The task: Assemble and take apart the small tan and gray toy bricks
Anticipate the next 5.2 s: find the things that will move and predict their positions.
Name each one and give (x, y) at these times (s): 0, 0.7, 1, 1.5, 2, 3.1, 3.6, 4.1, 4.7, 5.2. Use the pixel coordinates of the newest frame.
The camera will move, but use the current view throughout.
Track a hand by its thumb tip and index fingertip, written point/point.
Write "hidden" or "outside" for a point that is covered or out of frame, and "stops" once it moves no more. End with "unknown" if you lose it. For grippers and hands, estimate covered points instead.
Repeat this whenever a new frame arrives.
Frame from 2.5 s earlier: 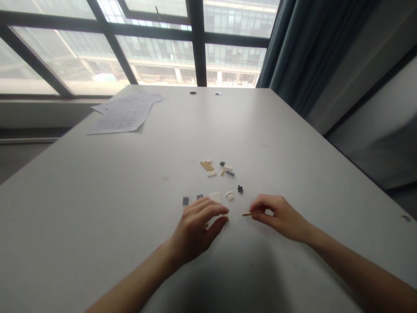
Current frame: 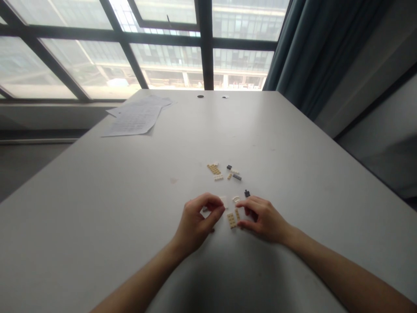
wide tan 2x6 plate: (214, 170) (214, 170) (214, 169) (213, 168) (213, 167) (230, 186) (243, 202) (244, 209) (252, 199) (249, 208)
left hand: (223, 207)/(221, 209) (215, 166)/(213, 163) (220, 172)/(216, 164) (216, 170)/(213, 165) (216, 172)/(213, 165) (233, 186)/(228, 179) (246, 201)/(243, 195) (244, 202)/(241, 199) (241, 203)/(241, 204) (244, 210)/(243, 213)
right hand: (237, 224)/(236, 208) (238, 213)/(236, 207) (239, 213)/(237, 208) (239, 212)/(236, 207) (239, 211)/(237, 207) (242, 211)/(243, 191) (244, 212)/(245, 192) (242, 217)/(242, 198) (254, 201)/(244, 198) (248, 221)/(245, 202)

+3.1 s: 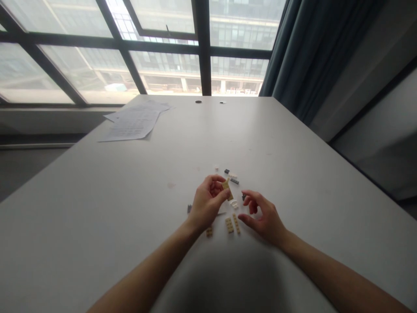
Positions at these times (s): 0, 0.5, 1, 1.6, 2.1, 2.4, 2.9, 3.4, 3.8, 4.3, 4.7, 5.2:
wide tan 2x6 plate: (227, 190) (240, 206) (242, 213) (249, 203) (247, 212) (243, 223) (241, 226) (240, 225) (240, 224) stops
left hand: (231, 190)/(225, 183) (243, 205)/(241, 200) (242, 206)/(238, 203) (239, 208)/(239, 209) (242, 214)/(241, 217) (241, 211)/(240, 216) (239, 211)/(239, 214) (235, 205)/(235, 209) (232, 203)/(232, 207) (209, 181)/(207, 180) (205, 175)/(205, 173) (196, 218)/(200, 202)
right hand: (240, 215)/(241, 195) (242, 216)/(242, 196) (240, 221)/(239, 202) (252, 205)/(242, 203) (246, 226)/(243, 206) (241, 233)/(241, 216) (242, 233)/(240, 223) (244, 234)/(235, 217) (246, 233)/(233, 218) (246, 232)/(234, 214) (244, 225)/(235, 213) (245, 220)/(237, 213)

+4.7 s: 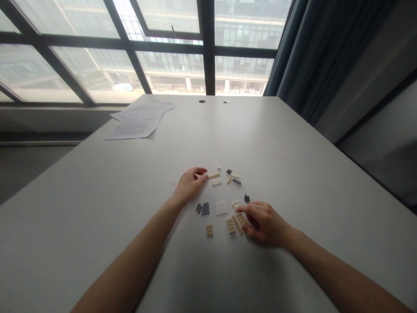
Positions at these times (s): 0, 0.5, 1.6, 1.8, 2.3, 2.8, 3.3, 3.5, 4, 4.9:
narrow tan 1x6 plate: (214, 176) (214, 176) (214, 176) (214, 176) (214, 176) (214, 172) (223, 206) (223, 206) (220, 217) (220, 229)
small gray plate: (199, 208) (199, 208) (189, 208) (193, 207) stops
left hand: (208, 175)/(207, 173) (197, 217)/(202, 202) (196, 210)/(199, 205) (195, 210)/(198, 205) (206, 184)/(206, 177) (208, 175)/(208, 177) (219, 206)/(219, 209) (218, 206)/(218, 209) (214, 210)/(220, 212) (217, 225)/(222, 219)
right hand: (246, 227)/(237, 214) (247, 222)/(239, 214) (247, 221)/(240, 218) (247, 221)/(240, 218) (246, 217)/(240, 217) (247, 214)/(242, 213) (231, 208)/(229, 206) (230, 205)/(230, 203) (230, 227)/(227, 229) (222, 242)/(222, 221)

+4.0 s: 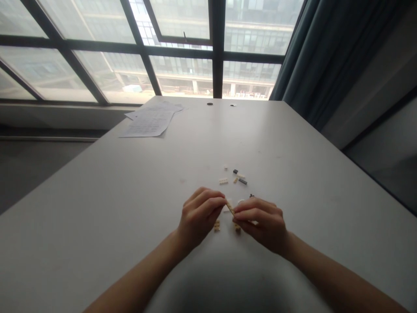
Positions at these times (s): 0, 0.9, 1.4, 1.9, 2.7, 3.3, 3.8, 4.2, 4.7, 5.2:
narrow tan 1x6 plate: (231, 209) (232, 219) (232, 217) (231, 217) (239, 209) (251, 226) (246, 232) stops
left hand: (223, 205)/(228, 207) (226, 218)/(231, 212) (226, 220)/(231, 215) (226, 221)/(231, 217) (226, 220)/(230, 216) (225, 222)/(225, 216) (232, 245)/(237, 231) (221, 228)/(223, 220) (222, 235)/(220, 231) (223, 236)/(225, 225)
right hand: (238, 221)/(236, 222) (231, 234)/(232, 213) (231, 231)/(234, 202) (233, 245)/(237, 196) (240, 228)/(242, 197) (252, 241)/(248, 217) (247, 247)/(243, 224) stops

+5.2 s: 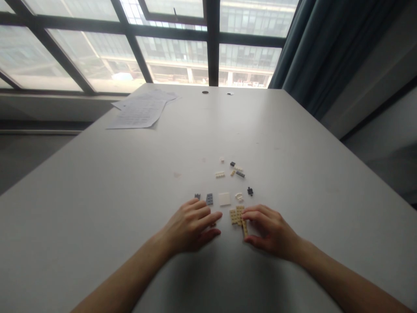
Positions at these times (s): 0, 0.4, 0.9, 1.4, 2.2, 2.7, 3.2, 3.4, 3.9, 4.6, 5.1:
narrow tan 1x6 plate: (245, 228) (245, 227) (245, 227) (245, 227) (247, 220) (247, 220) (246, 220) (246, 220) (246, 220) (246, 218) (246, 216)
left hand: (219, 231)/(221, 220) (221, 234)/(221, 220) (221, 232)/(220, 221) (221, 231)/(222, 218) (221, 229)/(219, 222) (220, 227)/(219, 220) (219, 226)/(220, 218) (219, 226)/(220, 217) (219, 225)/(219, 217) (221, 229)/(226, 218) (231, 251)/(240, 221)
right hand: (245, 241)/(242, 219) (246, 241)/(242, 219) (245, 241)/(242, 220) (245, 241)/(241, 220) (248, 232)/(244, 214) (247, 232)/(243, 215) (246, 233)/(242, 215) (246, 233)/(242, 215) (246, 233)/(242, 215) (246, 228)/(242, 211) (246, 227)/(242, 211)

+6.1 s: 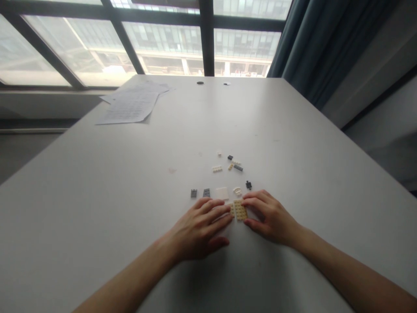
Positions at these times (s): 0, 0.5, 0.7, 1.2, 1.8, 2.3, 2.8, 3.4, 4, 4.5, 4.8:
white 1x4 plate: (217, 169) (217, 169) (217, 169) (217, 169) (217, 169) (217, 168) (203, 212) (199, 216) (195, 216) (198, 199) (211, 190)
left hand: (228, 241)/(236, 218) (226, 234)/(231, 212) (221, 228)/(216, 204) (209, 218)/(214, 209) (212, 195)/(209, 183) (216, 167)/(216, 167) (201, 211)/(202, 209) (190, 220)/(203, 204) (198, 222)/(202, 211) (196, 204)/(197, 195) (212, 195)/(212, 186)
right hand: (245, 220)/(241, 205) (245, 220)/(241, 205) (246, 220)/(241, 201) (246, 220)/(241, 201) (246, 219)/(241, 204) (247, 214)/(244, 204) (249, 212)/(245, 203) (258, 203)/(254, 198) (261, 202)/(257, 198) (262, 198)/(259, 194) (263, 197)/(260, 194)

